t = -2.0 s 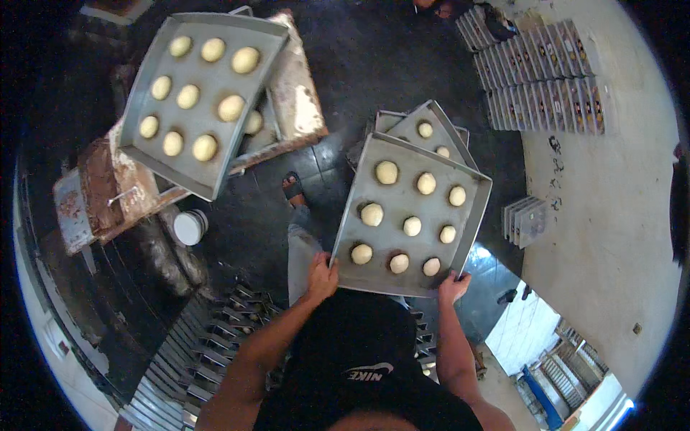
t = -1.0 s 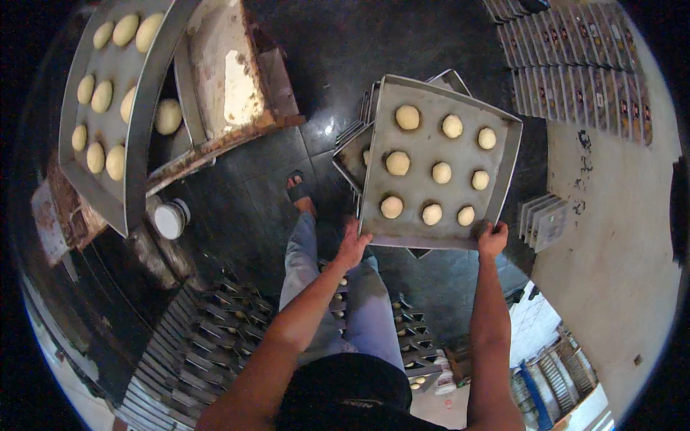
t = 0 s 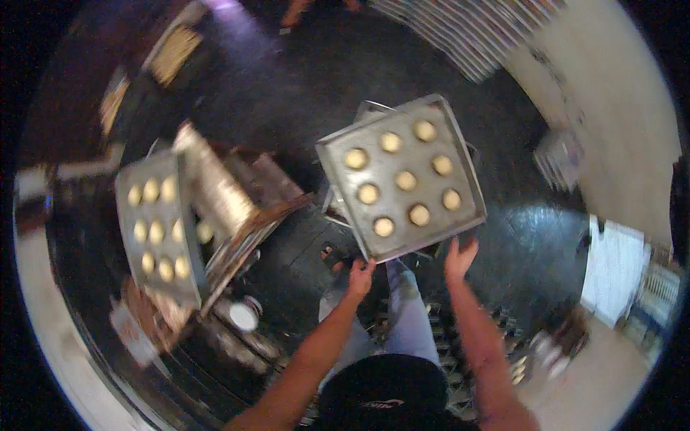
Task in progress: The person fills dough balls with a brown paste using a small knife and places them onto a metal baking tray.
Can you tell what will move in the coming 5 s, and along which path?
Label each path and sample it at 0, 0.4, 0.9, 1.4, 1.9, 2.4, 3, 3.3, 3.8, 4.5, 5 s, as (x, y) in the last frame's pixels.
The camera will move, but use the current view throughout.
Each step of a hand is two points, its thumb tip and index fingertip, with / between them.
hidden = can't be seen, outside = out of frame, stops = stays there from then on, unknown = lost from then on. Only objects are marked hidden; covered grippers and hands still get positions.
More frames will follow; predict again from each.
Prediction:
metal baking tray with nine dough balls: (403, 179) (398, 197) stops
small metal knife: hidden (158, 305) (158, 305) (158, 305) (160, 305) (150, 307) (135, 348) (148, 319) (166, 320) (155, 333) (147, 342)
pale dough ball: (182, 267) (182, 267) (237, 231) (230, 289) (224, 326) (214, 339) (188, 327) (201, 338) (211, 345) (212, 346) (194, 330)
left hand: (374, 259)/(374, 260) (282, 302)/(298, 298) (170, 313)/(175, 306) (177, 357)/(172, 344) (179, 353)/(171, 347) (169, 353)/(163, 349) (141, 351)/(137, 347) (149, 351)/(145, 349) (160, 354)/(156, 354) (163, 354)/(158, 352) (146, 351)/(141, 347)
right hand: (458, 239)/(473, 236) (287, 284)/(285, 268) (182, 278)/(180, 263) (161, 345)/(164, 345) (171, 301)/(164, 295) (158, 304)/(156, 302) (140, 342)/(136, 343) (153, 315)/(150, 315) (168, 316)/(169, 315) (165, 315)/(165, 312) (148, 338)/(144, 339)

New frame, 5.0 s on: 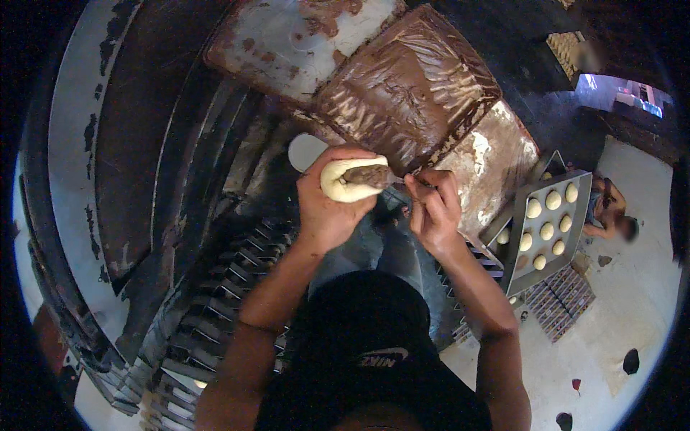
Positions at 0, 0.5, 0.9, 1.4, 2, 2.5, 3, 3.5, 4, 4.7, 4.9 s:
small metal knife: (397, 180) (450, 176) stops
pale dough ball: (353, 179) (410, 230) (506, 296) (521, 358) (464, 399) (468, 415) (479, 385) (506, 324) (522, 264) stops
pale dough ball: (525, 241) (525, 241) (525, 241) (525, 241) (525, 241) (525, 241) (525, 241) (525, 241) (525, 241) (529, 249) (520, 298)
left hand: (379, 192)/(366, 155) (446, 244)/(456, 218) (527, 318)/(546, 301) (524, 376)/(549, 372) outside (465, 430)/(482, 428) (485, 403)/(517, 384) (495, 289)/(494, 277) (528, 265)/(525, 260) (533, 254)/(530, 246) (527, 288)/(518, 282)
right hand: (414, 186)/(415, 180) (463, 230)/(461, 223) (520, 322)/(534, 320) (528, 385)/(535, 387) (468, 426)/(490, 398) outside (491, 400)/(496, 394) (522, 274)/(525, 270) (543, 272)/(540, 261) (526, 251)/(529, 250) (527, 292)/(517, 291)

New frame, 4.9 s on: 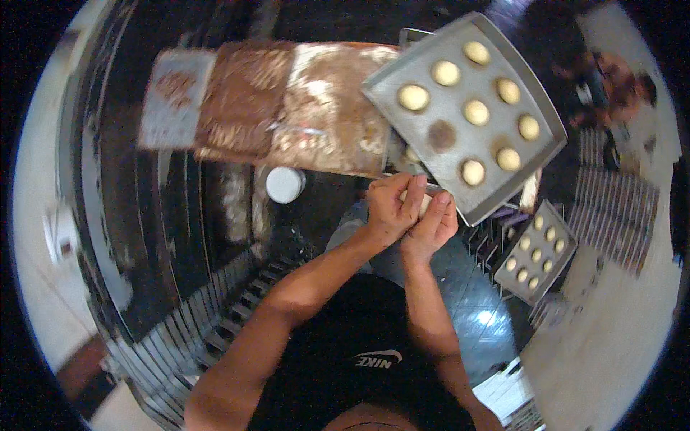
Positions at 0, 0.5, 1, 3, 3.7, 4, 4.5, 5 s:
small metal knife: (296, 129) (299, 133) (292, 111) (299, 134) stops
pale dough ball: (418, 203) (265, 197) (220, 185) (308, 269) (268, 388) (377, 415) (459, 335) (456, 222)
left hand: (420, 182)/(412, 184) (287, 195)/(272, 178) (229, 187)/(221, 173) (346, 280)/(366, 239) (266, 430)/(269, 421) (360, 425)/(364, 427) (472, 317)/(486, 270) (365, 169)/(370, 164)
right hand: (432, 189)/(420, 196) (308, 153)/(314, 141) (293, 125)/(288, 116) (302, 288)/(318, 280) (289, 420)/(279, 399) outside/(395, 429) (486, 338)/(479, 322) (421, 136)/(435, 116)

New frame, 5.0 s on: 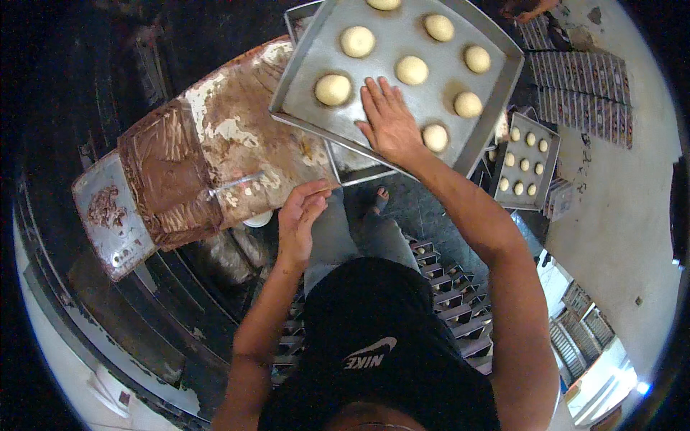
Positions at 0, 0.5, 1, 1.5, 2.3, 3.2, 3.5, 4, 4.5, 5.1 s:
small metal knife: (237, 181) (237, 181) (237, 181) (232, 182) (208, 181) (148, 293) (214, 203) (235, 185) stops
pale dough ball: (441, 213) (388, 117) stops
pale dough ball: (333, 89) (298, 115) (313, 284) (216, 282) (179, 291) (147, 291) (153, 289) (188, 298) (311, 408) (282, 398)
left hand: (319, 198)/(322, 185) (271, 145)/(271, 135) (344, 272)/(326, 249) (228, 275)/(208, 265) (190, 281)/(175, 276) (159, 285)/(142, 273) (166, 282)/(150, 271) (218, 287)/(187, 272) (339, 366)/(334, 373) (305, 382)/(289, 382)
right hand: (361, 121)/(367, 90) (298, 126)/(312, 100) (312, 285)/(317, 273) (248, 178)/(232, 172) (222, 192)/(221, 182) (147, 288)/(138, 291) (220, 207)/(213, 209) (213, 305)/(209, 303) (325, 396)/(341, 401) (300, 401)/(298, 393)

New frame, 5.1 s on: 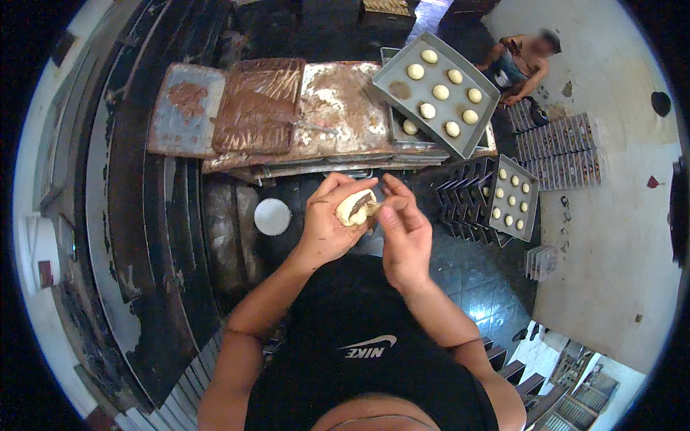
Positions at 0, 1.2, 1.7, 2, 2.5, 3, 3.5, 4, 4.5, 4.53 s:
pale dough ball: (357, 208) (471, 204) (459, 179) (423, 169) (457, 170) (536, 178) (477, 154) (431, 112) (397, 86) (397, 86)
pale dough ball: (415, 71) (415, 71) (415, 71) (415, 71) (415, 71) (415, 71) (415, 71) (415, 71) (406, 80) (402, 89)
left hand: (376, 217)/(376, 180) (467, 216)/(482, 175) (468, 190)/(482, 162) (433, 178)/(449, 156) (479, 189)/(487, 158) (527, 198)/(530, 185) (479, 150)/(475, 135) (361, 118)/(361, 121) (381, 94)/(374, 88) (385, 93)/(380, 90)
right hand: (381, 208)/(377, 203) (491, 193)/(488, 187) (465, 189)/(476, 179) (433, 179)/(447, 166) (487, 165)/(451, 131) (545, 167)/(537, 156) (486, 143)/(476, 139) (382, 93)/(391, 78) (405, 81)/(410, 77) (406, 87)/(410, 85)

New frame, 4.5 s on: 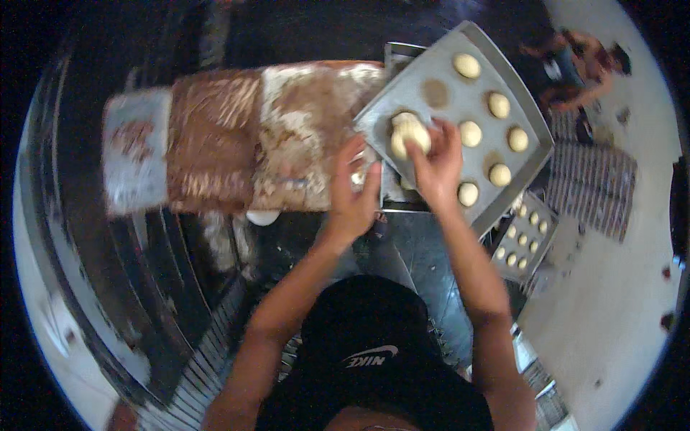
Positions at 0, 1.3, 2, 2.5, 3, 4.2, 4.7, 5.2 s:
small metal knife: (285, 179) (233, 145) (169, 225) (275, 174) (286, 177) stops
pale dough ball: (411, 140) (196, 242) (173, 236) (173, 240) (241, 281) outside outside (500, 388)
left hand: (373, 166)/(368, 151) (209, 240)/(192, 225) (186, 235)/(171, 216) (189, 240)/(170, 221) (263, 275)/(244, 248) outside outside (516, 407)/(545, 336)
right hand: (419, 139)/(428, 131) (244, 150)/(237, 143) (171, 227)/(168, 221) (284, 177)/(281, 175) (257, 305)/(238, 295) outside/(317, 409) outside (517, 382)/(512, 374)

